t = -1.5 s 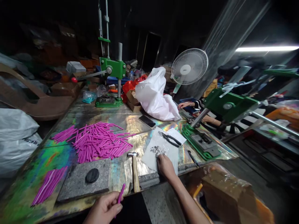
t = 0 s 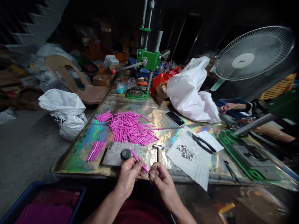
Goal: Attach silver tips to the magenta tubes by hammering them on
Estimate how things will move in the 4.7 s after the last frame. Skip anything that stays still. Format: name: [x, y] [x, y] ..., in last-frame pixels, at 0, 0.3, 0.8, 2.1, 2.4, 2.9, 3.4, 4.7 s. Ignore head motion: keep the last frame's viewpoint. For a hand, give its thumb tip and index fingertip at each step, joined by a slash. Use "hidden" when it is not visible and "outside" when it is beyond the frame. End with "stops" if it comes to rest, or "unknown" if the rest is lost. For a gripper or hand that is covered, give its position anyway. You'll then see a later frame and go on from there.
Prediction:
wooden-handled hammer: [159, 158] [159, 158] [159, 158] [159, 158] [159, 158] [159, 158] [159, 158] [146, 154]
magenta tube: [139, 161] [140, 162] [140, 163] [138, 162] [135, 161] [113, 149] [115, 150] [122, 152]
small silver tip: [149, 173] [150, 174] [149, 175] [149, 173] [145, 172] [122, 154] [122, 155] [128, 147]
left hand: [144, 161]/[143, 163] [145, 162]/[144, 165] [145, 163]/[145, 167] [142, 162]/[142, 164] [138, 160]/[137, 162] [117, 148]/[117, 150] [118, 150]/[119, 152] [121, 152]/[126, 157]
right hand: [151, 173]/[152, 173] [152, 172]/[153, 173] [152, 174]/[154, 175] [151, 171]/[153, 171] [149, 170]/[151, 166] [155, 173]/[154, 172] [154, 174]/[155, 177] [151, 170]/[147, 153]

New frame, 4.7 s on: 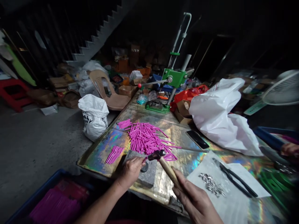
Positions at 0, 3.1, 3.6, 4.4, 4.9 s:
wooden-handled hammer: [169, 170] hidden hidden [180, 182] [180, 182]
left hand: [141, 161]/[145, 168] [131, 147]/[130, 147] [133, 146]/[131, 145] [155, 197]/[158, 203] [162, 206]/[159, 208]

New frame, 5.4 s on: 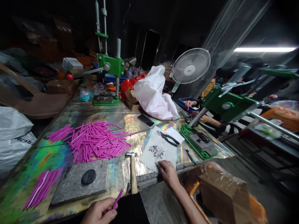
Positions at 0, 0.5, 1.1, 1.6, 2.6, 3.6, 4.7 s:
magenta tube: [117, 201] [118, 202] [117, 197] [110, 186] [105, 188] [71, 179] [82, 178]
small silver tip: hidden hidden [157, 161] [126, 191] [115, 200] [82, 183] [86, 171]
right hand: [161, 165]/[157, 164] [157, 163]/[156, 165] [157, 163]/[158, 165] [127, 190]/[132, 189] [116, 199]/[122, 194] [132, 186]/[135, 188] [133, 174]/[133, 171]

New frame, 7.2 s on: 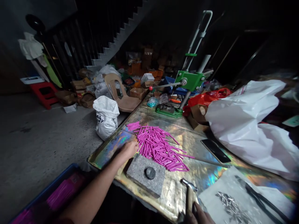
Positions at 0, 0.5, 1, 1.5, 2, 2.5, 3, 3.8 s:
magenta tube: hidden hidden [152, 180] [163, 197] [160, 186] [162, 189] [164, 189] [162, 191]
small silver tip: hidden hidden hidden hidden hidden hidden [188, 209] [173, 211]

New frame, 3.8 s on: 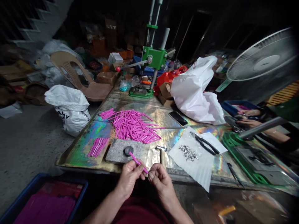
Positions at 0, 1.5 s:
magenta tube: [138, 163] [117, 145]
small silver tip: [148, 174] [125, 150]
left hand: [146, 165]/[145, 167] [123, 146]/[122, 147]
right hand: [150, 173]/[153, 174] [158, 169]/[158, 171]

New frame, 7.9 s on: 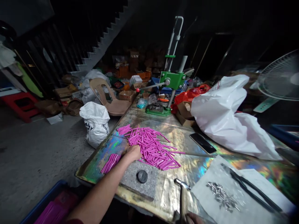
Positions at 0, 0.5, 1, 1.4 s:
magenta tube: hidden hidden [156, 194] [167, 202]
left hand: [141, 155]/[139, 155] [130, 154]/[132, 157] [148, 194]/[148, 195] [174, 212]/[173, 208]

